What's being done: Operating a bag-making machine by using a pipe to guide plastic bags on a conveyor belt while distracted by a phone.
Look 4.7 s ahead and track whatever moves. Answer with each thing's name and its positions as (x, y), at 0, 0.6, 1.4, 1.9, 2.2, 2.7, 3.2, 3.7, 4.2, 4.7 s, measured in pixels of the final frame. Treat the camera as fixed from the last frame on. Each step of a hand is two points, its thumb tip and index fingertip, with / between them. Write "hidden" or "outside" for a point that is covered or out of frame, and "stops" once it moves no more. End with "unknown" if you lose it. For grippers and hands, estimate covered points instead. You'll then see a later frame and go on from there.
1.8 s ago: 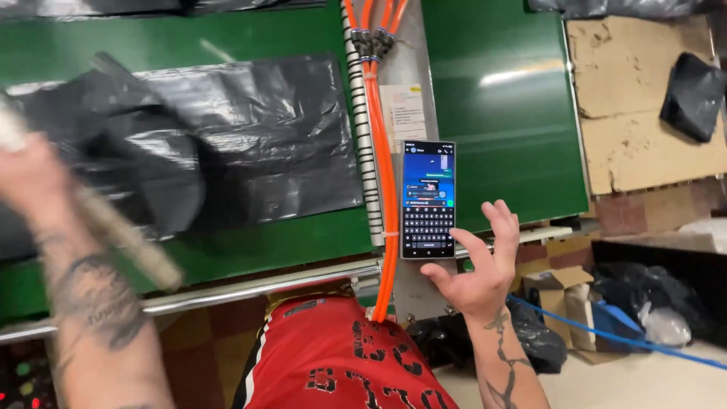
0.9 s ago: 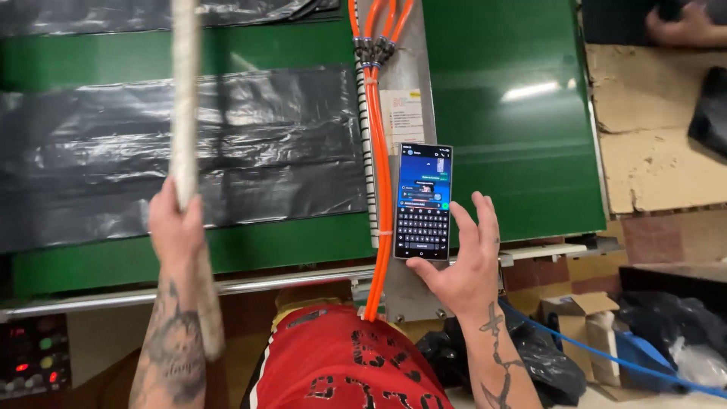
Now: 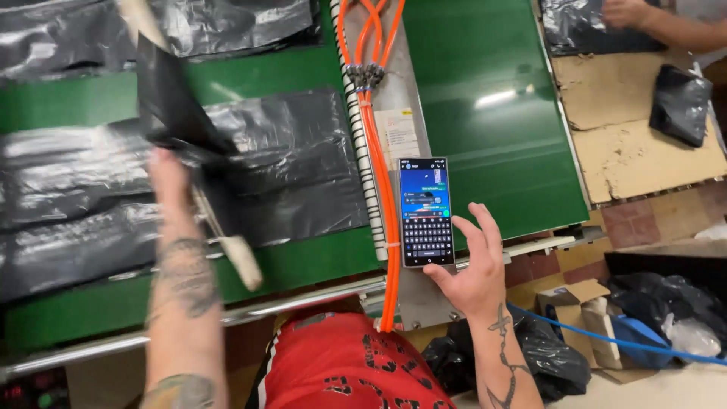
white wrapped pipe: (173, 119) (217, 129) outside (314, 108) (263, 112) (64, 243) (39, 153) (310, 110) (173, 146) outside
left hand: (178, 157)/(167, 145) (224, 153)/(211, 136) (7, 231)/outside (309, 121)/(306, 107) (267, 130)/(268, 121) (112, 298)/(80, 288) (87, 148)/(73, 147) (310, 123)/(310, 109) unknown
right hand: (422, 272)/(454, 220) (417, 274)/(449, 259) (489, 317)/(477, 317) (454, 318)/(444, 329) (458, 271)/(453, 267) (437, 270)/(452, 255) (434, 271)/(453, 256) (438, 271)/(456, 258) (428, 316)/(423, 312) (431, 312)/(428, 332)

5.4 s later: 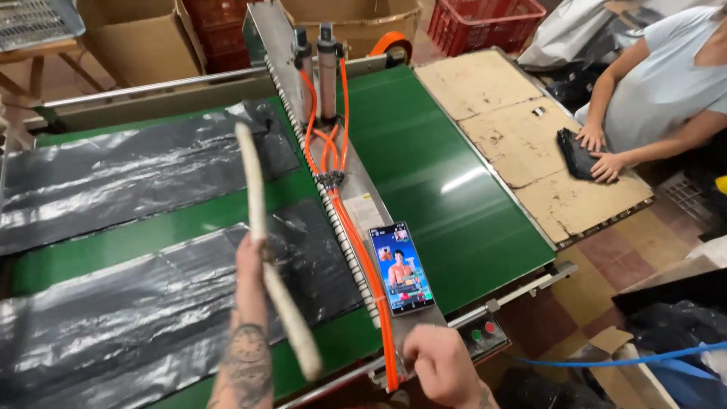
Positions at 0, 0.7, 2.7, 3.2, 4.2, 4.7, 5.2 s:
white wrapped pipe: (258, 233) outside (66, 280) (276, 219) outside (83, 400) (86, 402)
left hand: (265, 239)/(262, 234) (23, 327)/outside (81, 291)/(68, 286) (281, 224)/(277, 213) outside outside outside
right hand: (419, 350)/(412, 360) (487, 282)/(427, 290) (456, 337)/(458, 332) (419, 332)/(432, 323) (441, 299)/(432, 265) (435, 283)/(421, 246) (434, 282)/(425, 242)

